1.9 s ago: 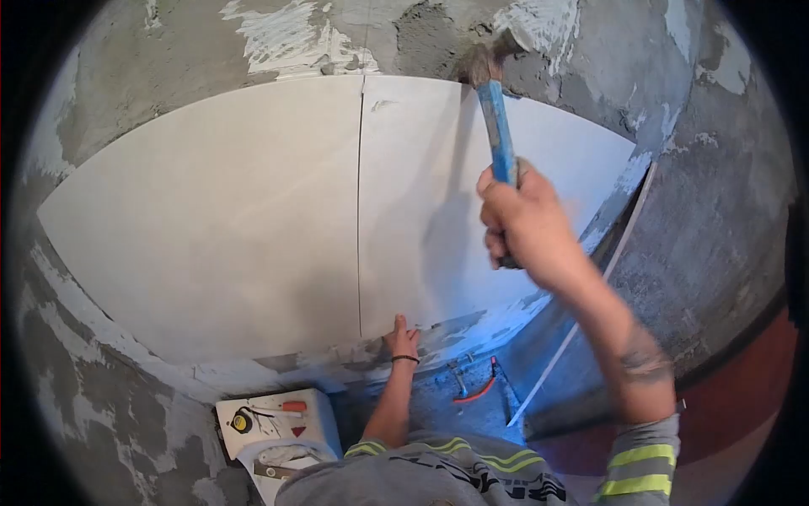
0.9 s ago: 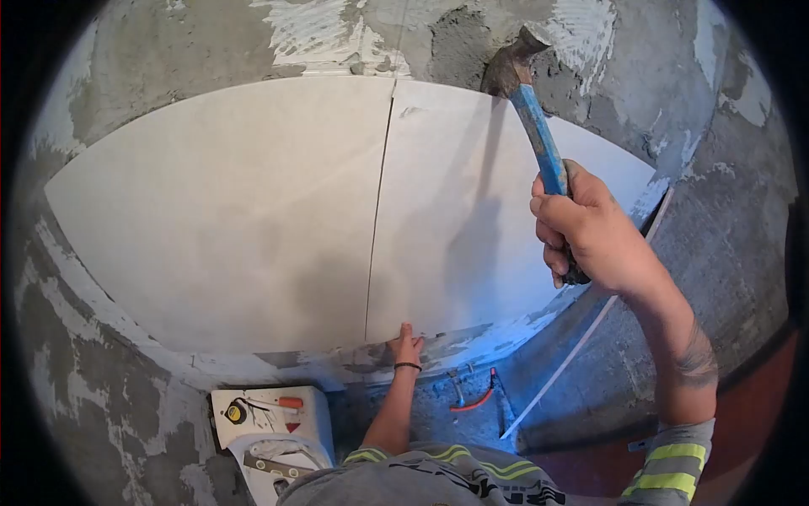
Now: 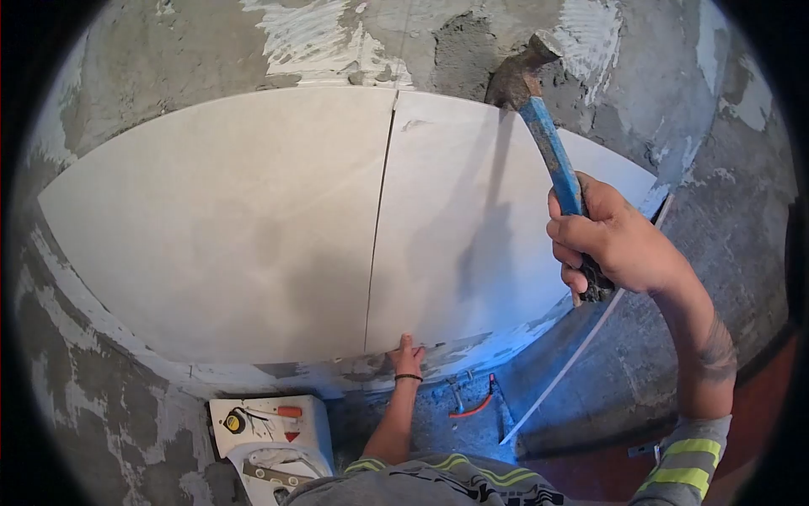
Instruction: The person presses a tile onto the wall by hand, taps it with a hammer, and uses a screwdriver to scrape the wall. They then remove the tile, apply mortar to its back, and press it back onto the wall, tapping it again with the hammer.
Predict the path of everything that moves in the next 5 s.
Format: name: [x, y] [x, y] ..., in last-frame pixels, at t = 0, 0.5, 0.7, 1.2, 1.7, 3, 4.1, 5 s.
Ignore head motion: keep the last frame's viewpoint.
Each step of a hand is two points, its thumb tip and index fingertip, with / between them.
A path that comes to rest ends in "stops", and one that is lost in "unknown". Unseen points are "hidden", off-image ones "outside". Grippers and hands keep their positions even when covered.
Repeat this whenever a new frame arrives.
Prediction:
blue-handled claw hammer: [552, 152] [553, 151] [554, 150] [554, 150] [540, 156] [603, 132] [602, 188] [602, 180]
large white wall tile: [490, 225] [488, 226] [488, 226] [487, 227] [465, 225] [457, 236] [461, 233] [471, 223]
left hand: [404, 331]/[399, 332] [404, 330]/[398, 331] [404, 330]/[398, 331] [404, 331]/[398, 333] [402, 330]/[404, 329] [400, 328]/[404, 326] [415, 331]/[413, 331] [445, 325]/[447, 325]
right hand: [562, 227]/[566, 220] [564, 229]/[569, 224] [564, 227]/[571, 225] [562, 229]/[574, 219] [554, 214]/[561, 220] [576, 165]/[566, 178] [595, 215]/[594, 235] [603, 231]/[614, 220]

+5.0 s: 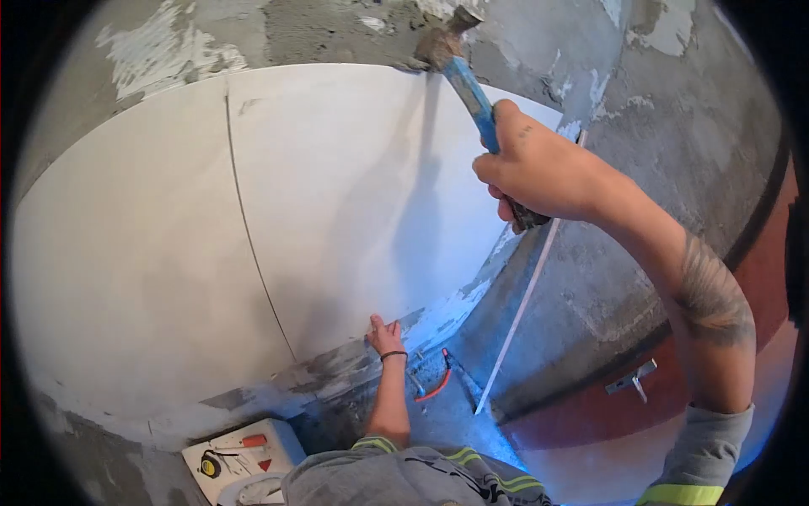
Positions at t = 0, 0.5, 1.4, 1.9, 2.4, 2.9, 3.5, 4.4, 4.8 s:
blue-handled claw hammer: [478, 108] [476, 104] [460, 120] [485, 85] [520, 311] [455, 318] [459, 321] [447, 319] [448, 318]
large white wall tile: [373, 202] [376, 200] [358, 211] [352, 210] [345, 207] [346, 215] [357, 211] [495, 176] [466, 200]
left hand: [371, 313]/[375, 312] [372, 313]/[372, 311] [372, 310]/[376, 312] [368, 310]/[375, 312] [361, 315]/[367, 314] [361, 314]/[374, 311] [362, 316]/[372, 309] [466, 110]/[483, 68] [461, 115]/[448, 84]
right hand: [491, 162]/[505, 150] [493, 160]/[504, 149] [456, 178]/[474, 172] [497, 136]/[510, 129] [513, 322]/[513, 321] [449, 313]/[453, 317] [449, 317]/[453, 323] [443, 331]/[448, 334] [445, 331]/[451, 334]

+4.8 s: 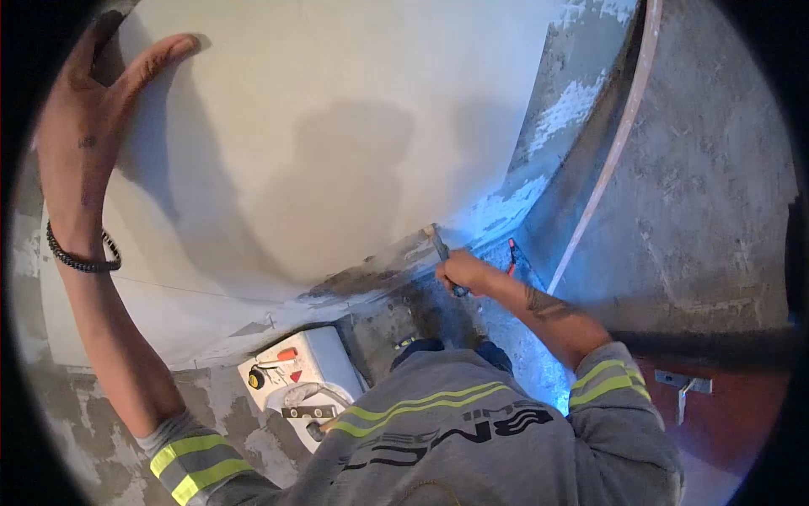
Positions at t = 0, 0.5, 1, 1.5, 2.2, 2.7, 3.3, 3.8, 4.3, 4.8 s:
blue-handled claw hammer: [442, 252] [441, 253] [441, 254] [443, 255] [440, 257] [434, 254] [435, 257] [454, 298] [376, 288] [380, 290]
large white wall tile: [322, 133] [319, 170] [303, 153] [309, 142] [301, 163] [307, 165] [308, 196] [314, 189] [305, 174] [298, 165]
right hand: [437, 270]/[444, 276] [438, 280]/[449, 280] [428, 273]/[438, 280] [439, 285]/[442, 283] [435, 273]/[443, 279] [430, 267]/[445, 274] [441, 277]/[451, 274] [461, 306]/[470, 317] [376, 288]/[388, 300] [380, 310]/[388, 310]

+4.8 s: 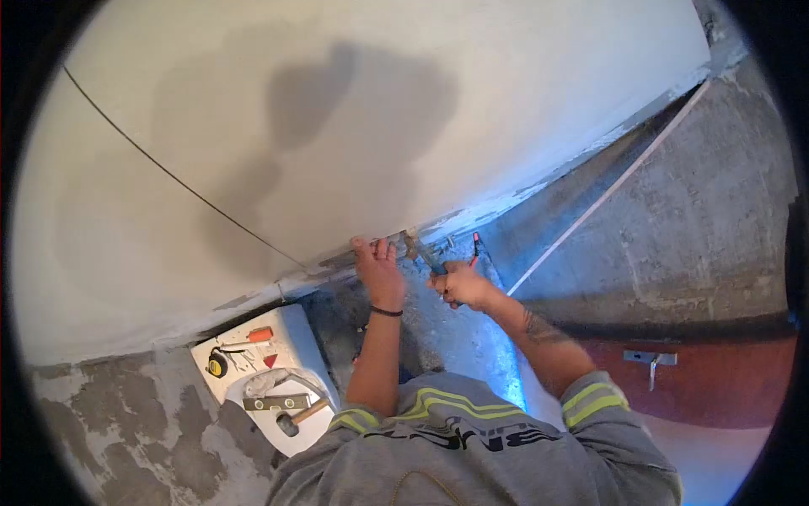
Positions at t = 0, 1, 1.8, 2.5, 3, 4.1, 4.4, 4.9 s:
blue-handled claw hammer: [430, 261] [429, 258] [429, 266] [426, 265] [429, 265] [428, 258] [422, 286] [415, 286]
large white wall tile: [367, 108] [416, 111] [436, 72] [431, 68] [421, 77] [418, 71] [414, 74] [437, 103]
left hand: [354, 239]/[368, 230] [353, 241]/[359, 234] [319, 243]/[329, 239] [320, 243]/[333, 246] [325, 244]/[338, 244] [328, 242]/[337, 242] [332, 244]/[339, 244] [322, 249]/[332, 246]
right hand: [429, 282]/[435, 283] [450, 299]/[447, 297] [436, 279]/[444, 276] [432, 278]/[438, 278] [436, 277]/[444, 276] [442, 273]/[450, 270] [443, 308]/[448, 301] [426, 300]/[434, 304]

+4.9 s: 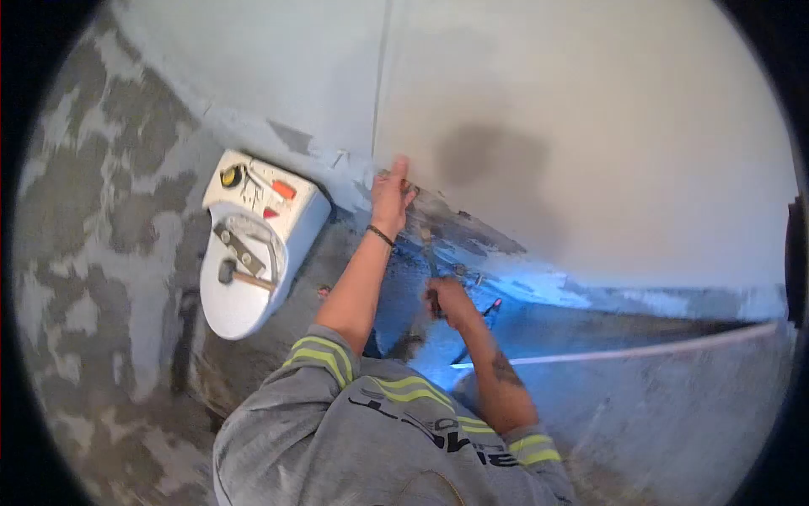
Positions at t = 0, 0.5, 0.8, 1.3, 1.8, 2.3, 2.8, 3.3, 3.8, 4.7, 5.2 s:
blue-handled claw hammer: [431, 263] [412, 225] [412, 223] [411, 223] [411, 228] [413, 228] [416, 224] [416, 226] stops
large white wall tile: [575, 145] [566, 135] [548, 124] [543, 134] [539, 134] [546, 133] [583, 133] [587, 135] [592, 138] [614, 97] [620, 111]
left hand: [401, 159]/[409, 168] [393, 151]/[402, 163] [392, 150]/[405, 154] [393, 147]/[408, 150] [391, 147]/[409, 152] [390, 147]/[409, 150] [380, 145]/[405, 146] [381, 145]/[403, 148] [381, 147]/[404, 150] [373, 147]/[398, 147] [379, 144]/[403, 147]
right hand: [428, 281]/[430, 291] [406, 223]/[402, 231] [395, 230]/[398, 242] [399, 241]/[401, 250] [396, 259]/[398, 254] [398, 255]/[402, 256] [401, 251]/[405, 254] [403, 251]/[408, 257] [400, 246]/[405, 252] [404, 244]/[403, 255] [406, 249]/[408, 257]

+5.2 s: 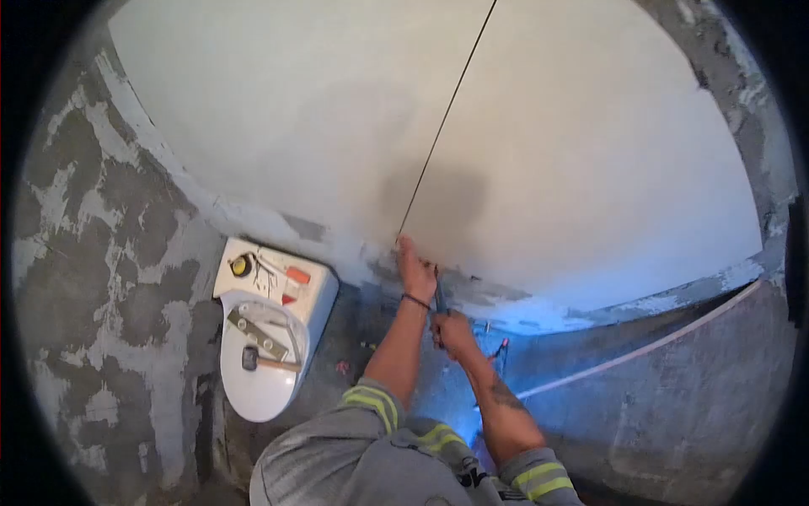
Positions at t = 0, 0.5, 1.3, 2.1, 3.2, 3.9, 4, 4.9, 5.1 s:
blue-handled claw hammer: [440, 301] [449, 297] [473, 346] [566, 328] [569, 331] [572, 335] [577, 336] [521, 375] [515, 381]
large white wall tile: [594, 164] [576, 183] [531, 163] [540, 157] [598, 186] [592, 177] [591, 180] [587, 192] [576, 217]
left hand: [401, 231]/[417, 228] [395, 237]/[414, 234] [403, 231]/[424, 224] [407, 233]/[428, 226] [564, 288]/[567, 283] [558, 288]/[561, 280] [559, 288]/[563, 278] [556, 287]/[559, 276] [553, 286]/[552, 279]
right hand: [435, 318]/[438, 324] [442, 313]/[448, 323] [469, 364]/[468, 360] [560, 346]/[558, 347] [562, 348]/[558, 349] [569, 348]/[563, 350] [569, 355]/[565, 354] [519, 392]/[520, 392] [515, 390]/[512, 388]

